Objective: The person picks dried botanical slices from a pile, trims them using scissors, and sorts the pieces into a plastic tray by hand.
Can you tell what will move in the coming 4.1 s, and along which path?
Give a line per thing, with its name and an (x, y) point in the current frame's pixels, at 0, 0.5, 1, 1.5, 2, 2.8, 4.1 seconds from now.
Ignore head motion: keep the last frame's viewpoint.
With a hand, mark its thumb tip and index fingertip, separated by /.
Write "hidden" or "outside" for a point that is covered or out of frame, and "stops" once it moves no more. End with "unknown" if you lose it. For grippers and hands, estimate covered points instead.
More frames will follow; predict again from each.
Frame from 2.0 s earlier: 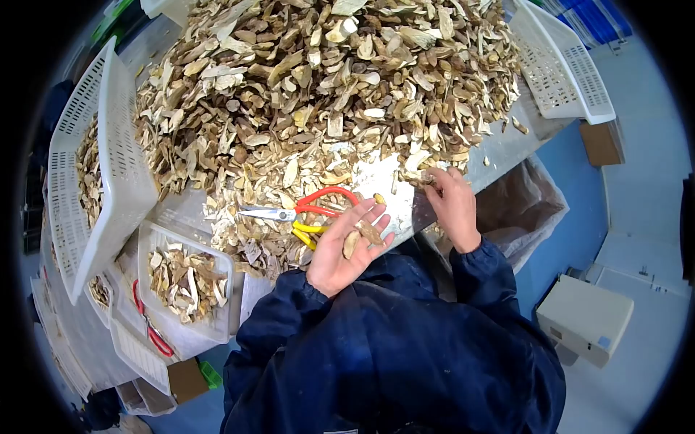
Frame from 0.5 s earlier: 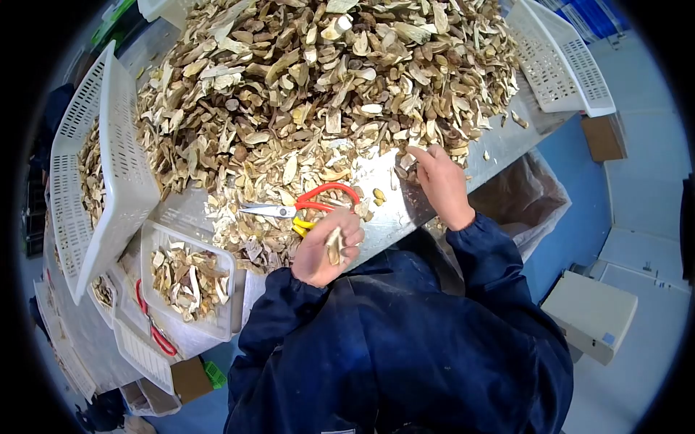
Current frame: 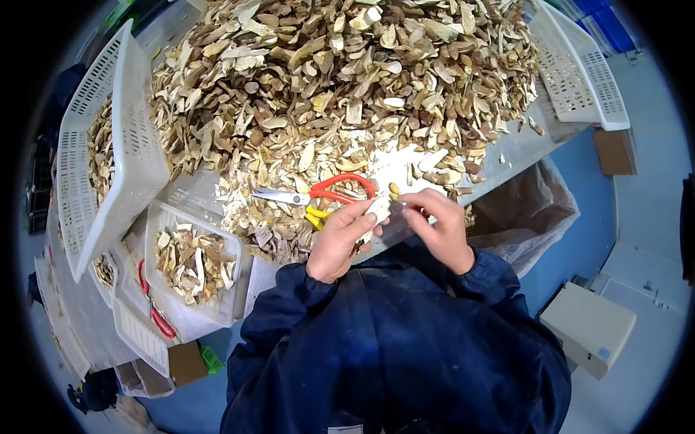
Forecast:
long white mushroom slice: (378, 210) (380, 226) (362, 237) (367, 234) (372, 233) (377, 234) hidden
curved white mushroom slice: hidden hidden hidden hidden hidden (423, 187) (382, 215)
left hand: (373, 216)/(383, 205) (377, 229)/(379, 223) (367, 232)/(376, 226) (357, 201)/(383, 192) (360, 199)/(389, 192) (366, 204)/(389, 199) (373, 216)/(379, 205)
right hand: (407, 213)/(402, 201) (393, 221)/(391, 227) (402, 200)/(393, 199) (439, 172)/(433, 160) (430, 188)/(427, 175) (437, 182)/(422, 180) (393, 227)/(387, 201)

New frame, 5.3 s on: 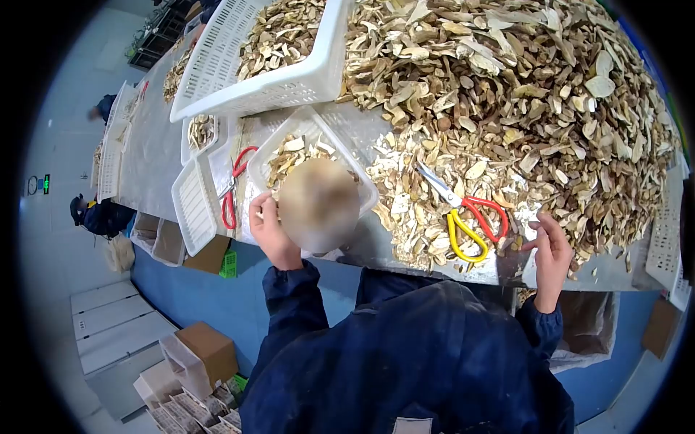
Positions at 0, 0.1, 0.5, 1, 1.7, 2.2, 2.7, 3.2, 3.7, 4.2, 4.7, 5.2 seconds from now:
small white mushroom piece: hidden hidden hidden (558, 253) (512, 258) (512, 258) (508, 259) (513, 284) hidden hidden hidden hidden
small pale mushroom piece: hidden hidden hidden hidden hidden hidden hidden (561, 277) (525, 269) (521, 283) (518, 283) (511, 271)
left hand: (268, 201)/(273, 193) (260, 203)/(273, 190) (271, 196)/(273, 168) (507, 262)/(518, 243) (507, 261)/(511, 253) (507, 264)/(511, 256) (508, 255)/(514, 258) (522, 272)/(530, 278) (524, 273)/(524, 272) (517, 287)/(515, 281) (514, 292)/(510, 297) (521, 262)/(519, 270)
right hand: (541, 231)/(538, 217) (541, 232)/(537, 221) (589, 266)/(588, 260) (557, 259)/(563, 254) (514, 264)/(515, 262) (516, 265)/(515, 263) (571, 283)/(575, 275) (562, 281)/(563, 282) (532, 277)/(522, 272) (528, 286)/(522, 293) (524, 285)/(514, 294) (553, 281)/(561, 283)

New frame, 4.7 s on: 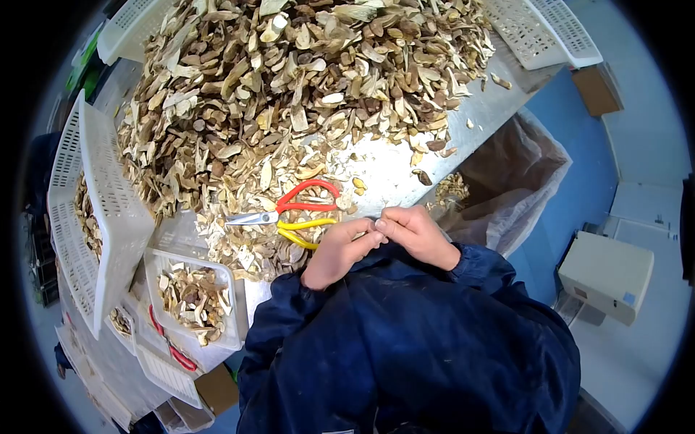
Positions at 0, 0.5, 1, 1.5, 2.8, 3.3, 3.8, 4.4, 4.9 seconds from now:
handful of dried mushroom slices: hidden hidden (368, 228) (368, 235) (366, 238) (369, 240) (372, 235) (371, 238) (368, 242)
small pale mushroom piece: (376, 225) (354, 226) hidden hidden hidden hidden hidden hidden hidden
brown oval mushroom slice: hidden hidden hidden (403, 191) (363, 245) (369, 247) (369, 247) (371, 248) (368, 254)
left hand: (379, 235)/(383, 241) (354, 211)/(361, 217) (354, 203)/(379, 206) (360, 203)/(389, 206) (357, 207)/(381, 207) (357, 203)/(388, 202) (362, 210)/(380, 211) (362, 211)/(384, 215) (363, 216)/(380, 222)
right hand: (378, 223)/(384, 236) (423, 179)/(435, 172) (401, 203)/(398, 202) (417, 190)/(410, 182) (411, 166)/(407, 151) (403, 199)/(401, 186) (404, 193)/(400, 188) (417, 198)/(416, 186) (420, 140)/(425, 125)

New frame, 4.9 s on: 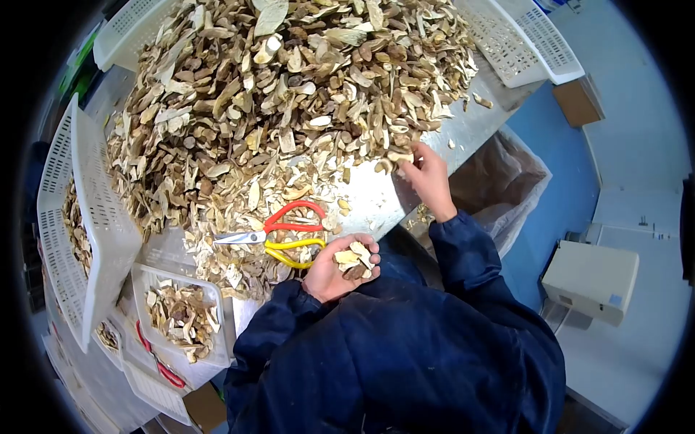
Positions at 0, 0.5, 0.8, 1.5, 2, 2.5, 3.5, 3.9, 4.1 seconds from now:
handful of dried mushroom slices: (354, 261) (351, 259) (350, 265) (329, 262) (329, 263) (322, 265) (338, 270) stops
curved yellowish mushroom slice: hidden hidden (368, 174) (339, 229) (324, 230) (327, 213) hidden hidden hidden
left hand: (349, 236)/(365, 242) (336, 230)/(361, 228) (341, 238)/(362, 241) (324, 235)/(334, 225) (326, 236)/(333, 223) (311, 233)/(321, 219) (332, 237)/(350, 230) stops
right hand: (403, 161)/(408, 147) (381, 202)/(376, 186) (373, 182)/(383, 176) (359, 233)/(361, 230) (339, 235)/(338, 234) (339, 218)/(331, 214) (390, 170)/(383, 160) (379, 172)/(379, 167) (387, 162)/(376, 166)

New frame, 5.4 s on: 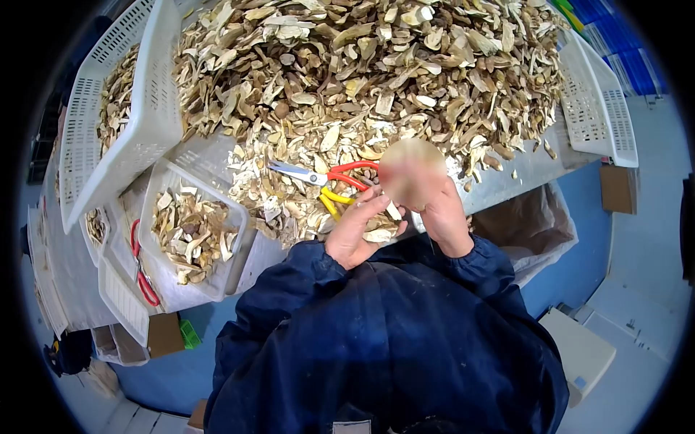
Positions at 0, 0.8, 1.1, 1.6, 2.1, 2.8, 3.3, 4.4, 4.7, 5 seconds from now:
handful of dried mushroom slices: (381, 228) (373, 223) (375, 227) (365, 224) (270, 224) (147, 228) hidden hidden hidden hidden
left hand: (384, 196)/(393, 184) (375, 192)/(378, 186) (378, 194)/(383, 190) (354, 191)/(377, 189) (243, 206)/(256, 190) (124, 228)/(126, 207) (194, 230)/(200, 191) (395, 212)/(416, 215) (402, 234)/(412, 241) (389, 209)/(413, 220)
right hand: (415, 169)/(394, 167) (395, 193)/(390, 194) (391, 196)/(389, 198) (429, 153)/(433, 127) (418, 153)/(400, 139) (418, 154)/(404, 148) (500, 165)/(492, 159) (417, 210)/(418, 200) (410, 181)/(406, 172) (417, 192)/(415, 187)

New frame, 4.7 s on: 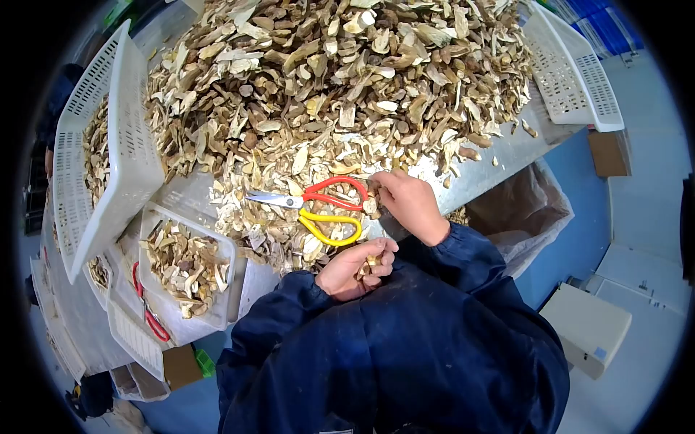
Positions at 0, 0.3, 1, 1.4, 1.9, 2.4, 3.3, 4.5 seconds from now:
handful of dried mushroom slices: (367, 267) (368, 254) (363, 260) (365, 255) (362, 253) (362, 242) (363, 260) (361, 251)
left hand: (382, 244)/(392, 249) (365, 221)/(391, 227) (373, 234)/(381, 240) (368, 225)/(389, 221) (360, 226)/(373, 228) (349, 217)/(369, 215) (363, 228)/(376, 232) (354, 221)/(372, 222)
right hand: (384, 189)/(379, 181) (390, 200)/(388, 195) (415, 177)/(419, 166) (398, 214)/(397, 190) (402, 165)/(408, 154) (407, 177)/(404, 167) (409, 166)/(419, 171) (400, 166)/(396, 147)

